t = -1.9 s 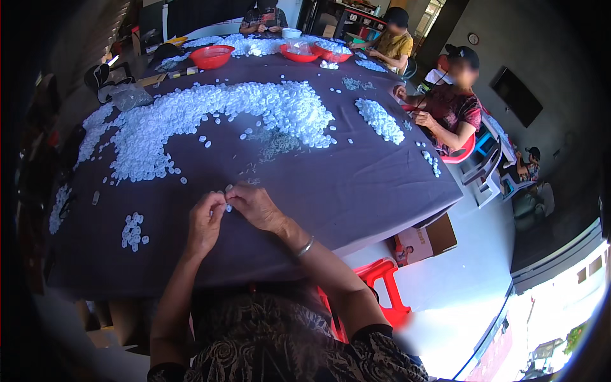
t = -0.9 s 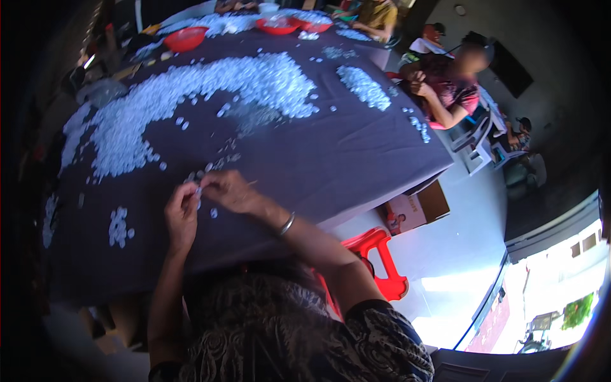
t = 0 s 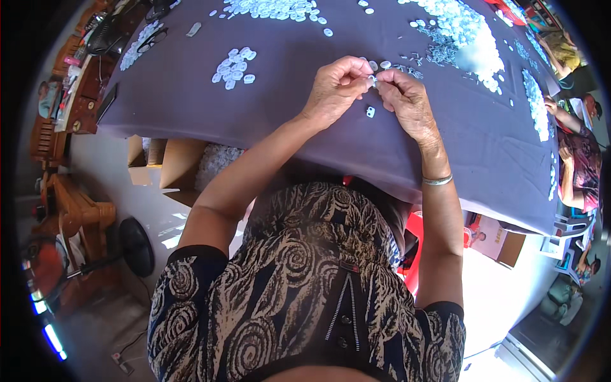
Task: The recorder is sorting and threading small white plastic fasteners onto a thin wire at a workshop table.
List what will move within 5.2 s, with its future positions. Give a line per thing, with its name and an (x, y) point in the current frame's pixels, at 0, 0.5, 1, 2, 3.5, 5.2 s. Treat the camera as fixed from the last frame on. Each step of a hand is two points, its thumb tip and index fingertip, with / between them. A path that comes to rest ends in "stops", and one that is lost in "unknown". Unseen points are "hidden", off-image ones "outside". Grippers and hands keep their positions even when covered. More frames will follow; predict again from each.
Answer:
white oval plastic fastener: (372, 80) (372, 80) (378, 82) (381, 86) hidden (305, 31)
left hand: (370, 83)/(372, 73) (371, 83)/(374, 74) (376, 83)/(379, 76) (378, 87)/(379, 79) (330, 65)/(333, 52) (309, 34)/(301, 22)
right hand: (380, 83)/(374, 84) (380, 85)/(376, 85) (396, 76)/(392, 76) (387, 76)/(383, 77) (355, 67)/(357, 65) (131, 206)/(128, 189)

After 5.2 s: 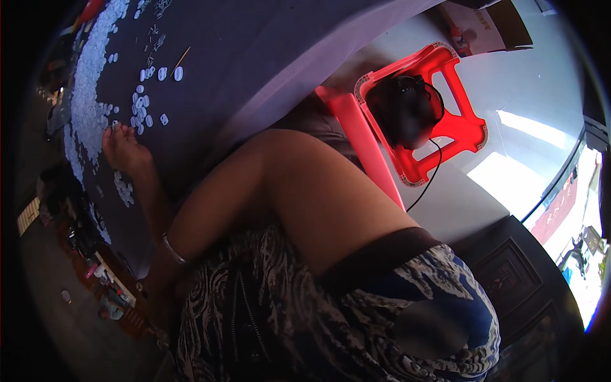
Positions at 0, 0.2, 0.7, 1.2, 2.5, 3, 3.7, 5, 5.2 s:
white oval plastic fastener: (116, 124) hidden hidden hidden (124, 106) (125, 103) stops
left hand: (118, 124)/(109, 125) (117, 126)/(109, 128) (117, 125)/(110, 125) (120, 127)/(110, 131) (124, 108)/(118, 112) (125, 104)/(116, 111) stops
right hand: (162, 312)/(157, 305) (166, 309)/(161, 305) (156, 286)/(150, 288) (178, 289)/(172, 287) (196, 271)/(194, 265) (192, 266)/(185, 262) (185, 266)/(178, 260) (178, 111)/(172, 104) (181, 104)/(175, 95)

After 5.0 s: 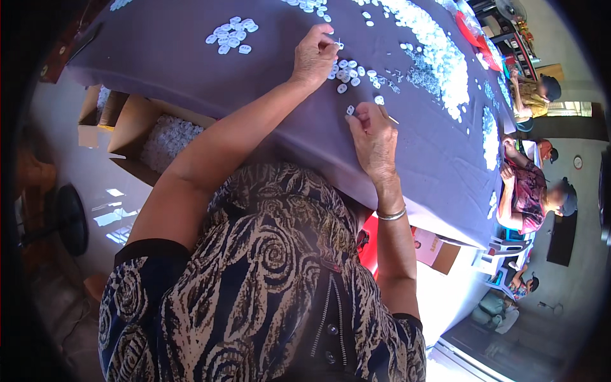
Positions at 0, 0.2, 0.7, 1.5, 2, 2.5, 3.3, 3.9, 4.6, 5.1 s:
right hand: (351, 116)/(358, 111) (349, 114)/(357, 107) (348, 90)/(356, 87) (349, 106)/(352, 102) (408, 101)/(411, 99) (392, 92)/(394, 89) (394, 91)/(395, 90) (396, 92)/(398, 91) (399, 90)/(402, 88) (394, 91)/(397, 91)

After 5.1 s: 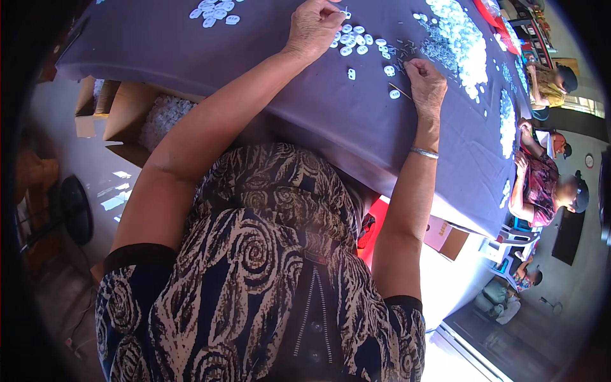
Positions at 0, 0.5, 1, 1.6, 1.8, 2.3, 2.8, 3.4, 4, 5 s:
white oval plastic fastener: (347, 15) (358, 27) (359, 29) (358, 28) (359, 28) (359, 28) (359, 28) (356, 34) (356, 65) (356, 65)
white oval plastic fastener: hidden hidden hidden hidden hidden hidden (360, 50) (372, 44) (367, 50) (359, 54)
left hand: (343, 14)/(338, 2) (354, 26)/(354, 12) (356, 28)/(357, 15) (355, 25)/(354, 9) (355, 25)/(356, 10) (355, 25)/(355, 10) (358, 25)/(355, 10) (351, 34)/(355, 18) (354, 64)/(360, 42) (354, 65)/(359, 42)
right hand: (408, 64)/(411, 64) (411, 69)/(413, 65) (415, 66)/(416, 63) (411, 59)/(413, 57) (395, 57)/(396, 54) (373, 49)/(372, 40) (362, 52)/(364, 44) (373, 48)/(374, 44) (376, 50)/(370, 46) (368, 52)/(362, 49)

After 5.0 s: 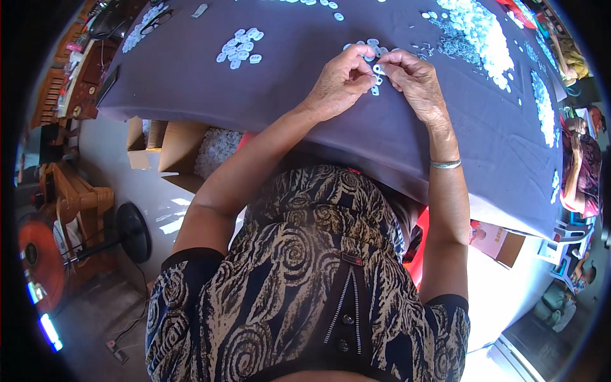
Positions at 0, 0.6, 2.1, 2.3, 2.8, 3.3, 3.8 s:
white oval plastic fastener: (378, 80) (376, 77) (370, 80) (370, 81) (364, 77) hidden hidden
white oval plastic fastener: (378, 69) (373, 69) hidden hidden (360, 71) (346, 79) hidden
left hand: (376, 81)/(375, 56) (372, 77)/(371, 53) (367, 73)/(373, 55) (365, 72)/(375, 59) (345, 44)/(396, 60) (327, 45)/(373, 67) (333, 49)/(362, 67)
right hand: (385, 65)/(379, 63) (380, 67)/(377, 66) (361, 85)/(371, 73) (360, 86)/(371, 76) (346, 83)/(353, 70) (336, 91)/(344, 73) (341, 89)/(345, 76)

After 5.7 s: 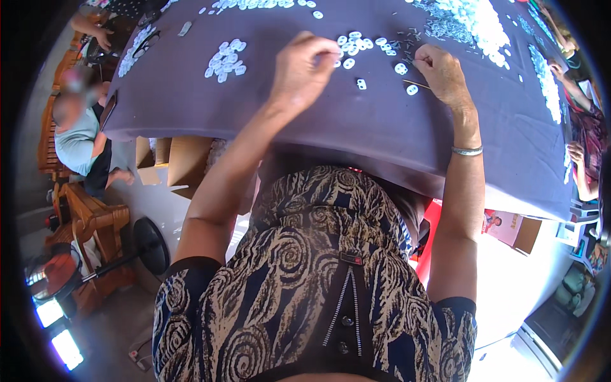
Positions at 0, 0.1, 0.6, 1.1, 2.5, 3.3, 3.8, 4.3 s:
white two-hole plastic fastener: (362, 84) (362, 84) (361, 84) (350, 60) (355, 63) (360, 66) (360, 68) (361, 76)
left hand: (326, 52)/(326, 48) (355, 73)/(358, 68) (358, 84)/(360, 77) (350, 60)/(353, 54) (355, 66)/(355, 58) (358, 69)/(353, 48) (358, 71)/(352, 49) (361, 76)/(353, 52)
right hand: (417, 63)/(419, 59) (419, 58)/(421, 56) (415, 49)/(412, 43) (383, 57)/(379, 56) (365, 61)/(362, 64) (365, 53)/(361, 55) (360, 56)/(358, 59) (363, 63)/(369, 67)

